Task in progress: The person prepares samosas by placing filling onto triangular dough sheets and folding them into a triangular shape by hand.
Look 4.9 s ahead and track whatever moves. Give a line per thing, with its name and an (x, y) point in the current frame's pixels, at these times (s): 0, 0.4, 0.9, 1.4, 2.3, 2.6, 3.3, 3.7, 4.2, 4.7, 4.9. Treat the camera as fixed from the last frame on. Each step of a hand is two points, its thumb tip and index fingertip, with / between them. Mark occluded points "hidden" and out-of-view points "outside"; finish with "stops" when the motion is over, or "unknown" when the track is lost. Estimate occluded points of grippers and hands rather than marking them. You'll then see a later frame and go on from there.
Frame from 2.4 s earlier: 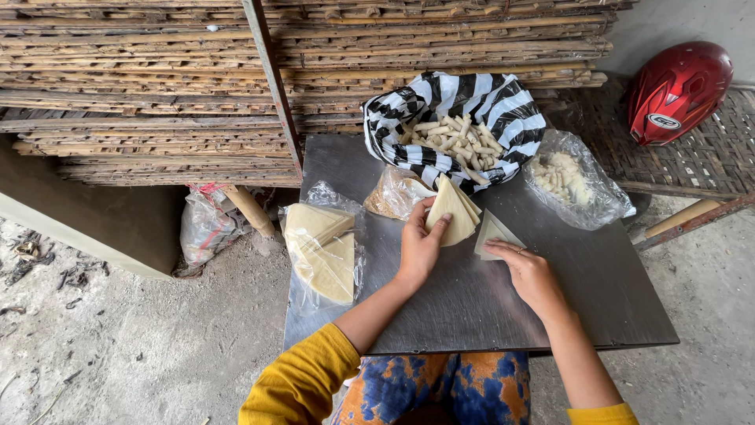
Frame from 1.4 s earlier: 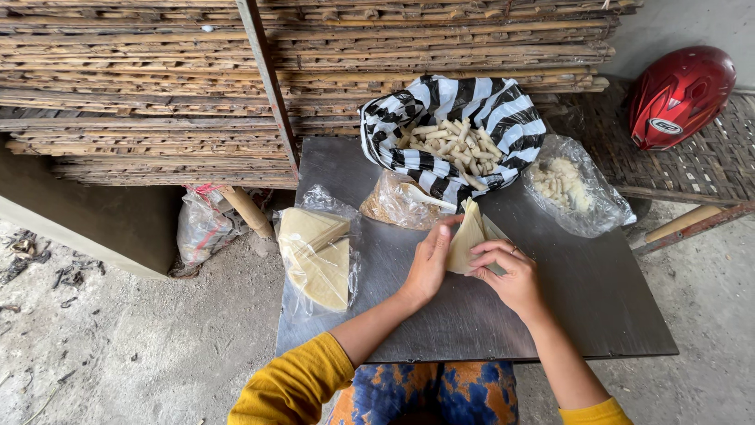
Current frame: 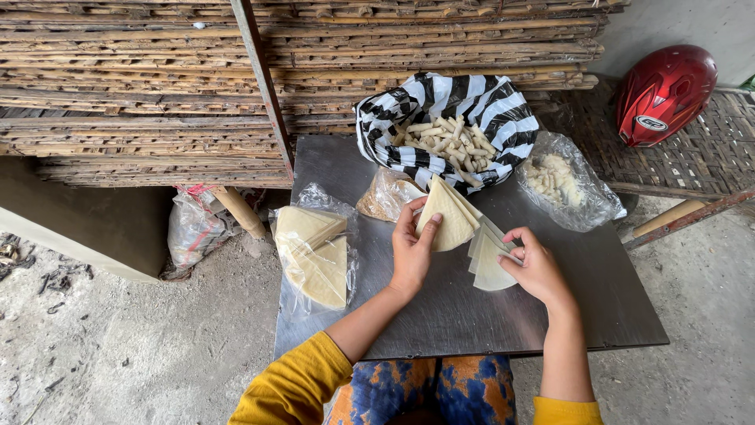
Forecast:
stack of triangular dough sheets: (448, 217) (450, 218) (477, 243) (482, 244) (473, 236) (472, 233) (473, 237) (473, 251) (457, 229) stops
thin triangular dough sheet: hidden hidden hidden hidden hidden hidden (497, 243) (513, 241) (518, 251) (499, 265) (499, 265)
left hand: (438, 216)/(432, 201) (442, 220)/(440, 205) (456, 232)/(471, 223) (467, 251)/(479, 224) (461, 245)/(469, 213) (458, 241)/(465, 211) (470, 257)/(468, 217) (462, 258)/(469, 228) (445, 239)/(444, 209) (441, 235)/(440, 206) (442, 234)/(441, 205)
right hand: (499, 258)/(508, 242) (499, 261)/(515, 239) (477, 255)/(489, 242) (486, 252)/(491, 247) (471, 267)/(487, 253) (465, 271)/(475, 260) (515, 244)/(515, 242) (542, 232)/(536, 231) (536, 256)/(539, 250) (501, 289)/(493, 276) (499, 292)/(493, 280)

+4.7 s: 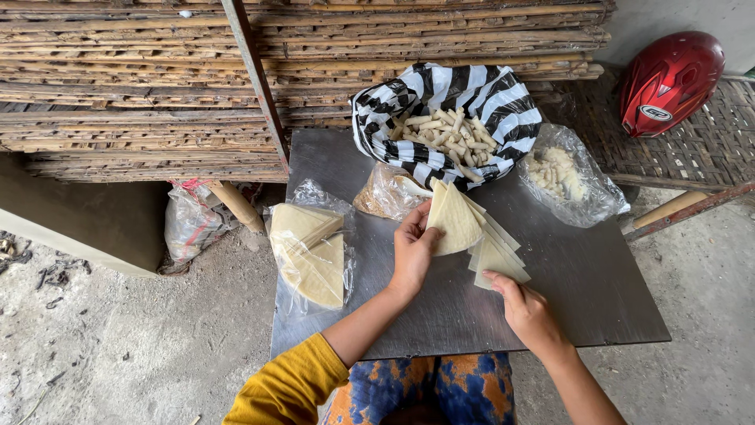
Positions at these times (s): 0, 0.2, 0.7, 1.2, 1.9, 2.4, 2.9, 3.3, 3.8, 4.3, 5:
stack of triangular dough sheets: (453, 221) (453, 220) (473, 232) (476, 237) (482, 234) (482, 233) (484, 236) (476, 245) (461, 223) (459, 224) (480, 231)
thin triangular dough sheet: (498, 266) (498, 265) (488, 291) (488, 291) (488, 291) (488, 291) (488, 291) (488, 291) (488, 291) hidden hidden
thin triangular dough sheet: hidden hidden hidden hidden hidden hidden hidden (517, 253) (504, 262) (500, 287) (483, 297)
left hand: (439, 232)/(437, 201) (439, 230)/(438, 201) (448, 232)/(456, 215) (464, 239)/(468, 218) (459, 260)/(467, 212) (474, 269)/(473, 211) (474, 269)/(476, 212) (457, 259)/(462, 213) (440, 239)/(436, 203) (439, 238)/(436, 204) (456, 253)/(458, 203)
right hand: (500, 285)/(492, 273) (498, 289)/(492, 276) (477, 272)/(478, 260) (479, 271)/(480, 265) (482, 264)/(483, 255) (483, 260)/(484, 253) (483, 261)/(487, 254) (539, 259)/(533, 248) (530, 267)/(523, 251) (508, 299)/(492, 283) (491, 270)/(491, 260)

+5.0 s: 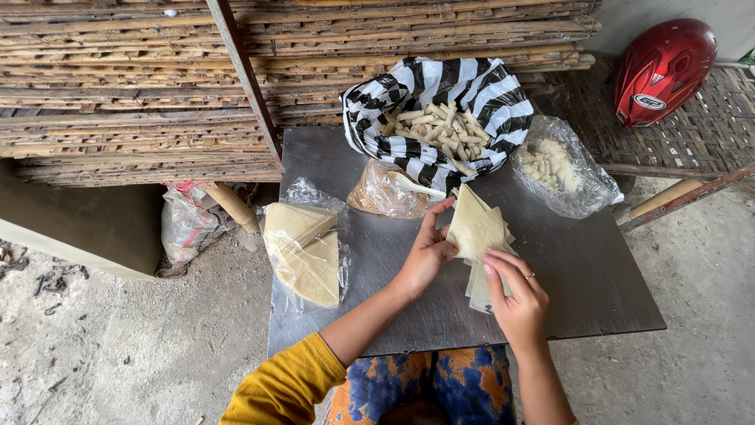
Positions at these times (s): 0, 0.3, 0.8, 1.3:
left hand: (452, 250)/(453, 200) (458, 253)/(457, 198) (466, 260)/(469, 205) (461, 248)/(470, 206)
right hand: (487, 265)/(487, 255) (467, 256)/(474, 243) (473, 254)/(478, 248) (472, 258)/(477, 251)

